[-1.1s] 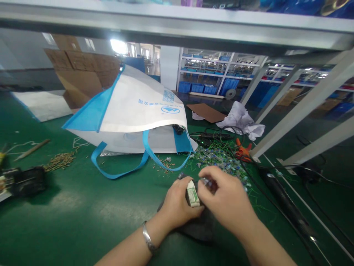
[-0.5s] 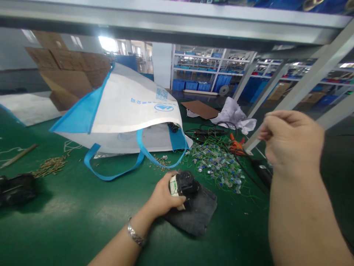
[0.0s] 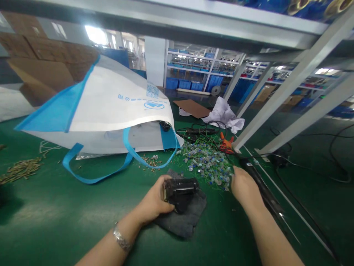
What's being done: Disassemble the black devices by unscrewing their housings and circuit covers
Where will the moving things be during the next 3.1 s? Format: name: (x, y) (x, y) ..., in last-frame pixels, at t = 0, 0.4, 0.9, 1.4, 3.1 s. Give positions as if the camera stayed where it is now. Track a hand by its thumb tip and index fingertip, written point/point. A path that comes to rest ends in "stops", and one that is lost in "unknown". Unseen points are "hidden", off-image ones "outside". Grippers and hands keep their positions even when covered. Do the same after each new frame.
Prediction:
black electric screwdriver: (264, 189) (264, 189) (264, 186) (272, 155) hidden
left hand: (175, 207)/(176, 181) (170, 204)/(171, 176) (171, 205)/(172, 177) (173, 204)/(174, 182) (175, 200)/(175, 185)
right hand: (236, 173)/(232, 167) (236, 184)/(230, 180) (259, 181)/(258, 177) (254, 158)/(256, 146) unknown

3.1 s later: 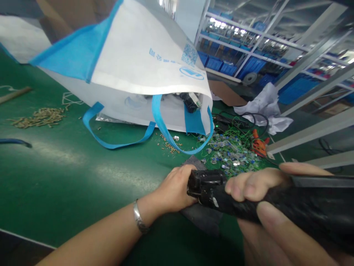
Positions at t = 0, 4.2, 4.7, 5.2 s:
left hand: (198, 194)/(199, 178) (197, 194)/(201, 177) (201, 197)/(200, 179) (205, 175)/(195, 169)

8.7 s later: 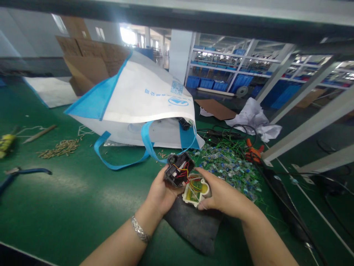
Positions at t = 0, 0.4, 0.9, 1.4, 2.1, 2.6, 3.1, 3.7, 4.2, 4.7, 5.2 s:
black device with white circuit cover: (186, 179) (186, 182) (185, 188) (183, 189) (184, 190) (168, 182) (178, 181) (192, 188) (195, 189) (201, 191) (195, 188)
black electric screwdriver: (285, 205) (285, 205) (285, 205) (285, 205) (285, 205) (285, 205) (285, 205) (285, 205) (285, 205) (285, 205) (309, 217)
thin white rubber gasket: hidden hidden hidden hidden hidden hidden hidden (159, 223) (28, 149) (35, 155) hidden
left hand: (170, 166)/(179, 165) (167, 165)/(176, 165) (167, 164)/(180, 161) (167, 164)/(179, 162) (168, 166)/(176, 167) (160, 164)/(167, 165) (164, 161)/(175, 164) (173, 194)/(170, 191) (70, 125)/(60, 130) (108, 139)/(105, 132) (251, 233)/(237, 210)
right hand: (200, 205)/(194, 168) (200, 209)/(190, 170) (217, 222)/(192, 169) (213, 223)/(191, 169) (208, 228)/(190, 175) (186, 212)/(176, 179) (189, 197)/(185, 183) (214, 184)/(208, 173) (214, 184)/(208, 177) (258, 190)/(252, 183) (288, 203)/(286, 199)

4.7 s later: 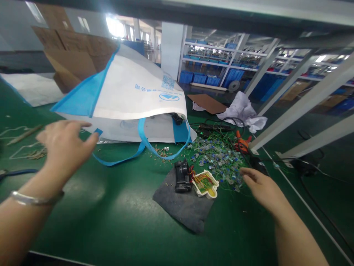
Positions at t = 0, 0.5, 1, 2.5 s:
black device with white circuit cover: (194, 180) (188, 178) (186, 186) (187, 184)
black electric screwdriver: (260, 167) (273, 189) (297, 163) (252, 174)
left hand: (100, 134)/(96, 127) (235, 210)/(224, 192) (205, 212)/(215, 186) (208, 211)/(203, 186)
right hand: (244, 174)/(239, 169) (270, 184)/(268, 181) (279, 163)/(283, 155) (223, 175)/(234, 164)

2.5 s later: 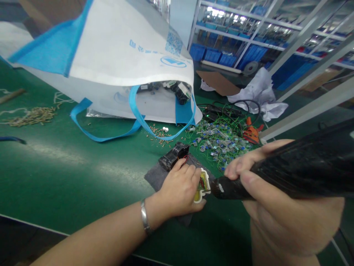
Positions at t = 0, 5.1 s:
black electric screwdriver: (288, 170) (317, 204)

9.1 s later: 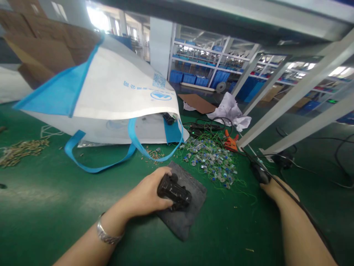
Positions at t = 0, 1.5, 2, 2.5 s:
black electric screwdriver: (271, 186) (217, 173) (229, 167) (239, 161)
black and white device with label: (174, 192) (181, 187) (182, 186) (187, 195)
left hand: (170, 201)/(175, 175) (178, 196)/(175, 177) (176, 197)/(174, 179) (178, 205)/(179, 187)
right hand: (259, 172)/(264, 176) (214, 173)/(220, 155) unknown

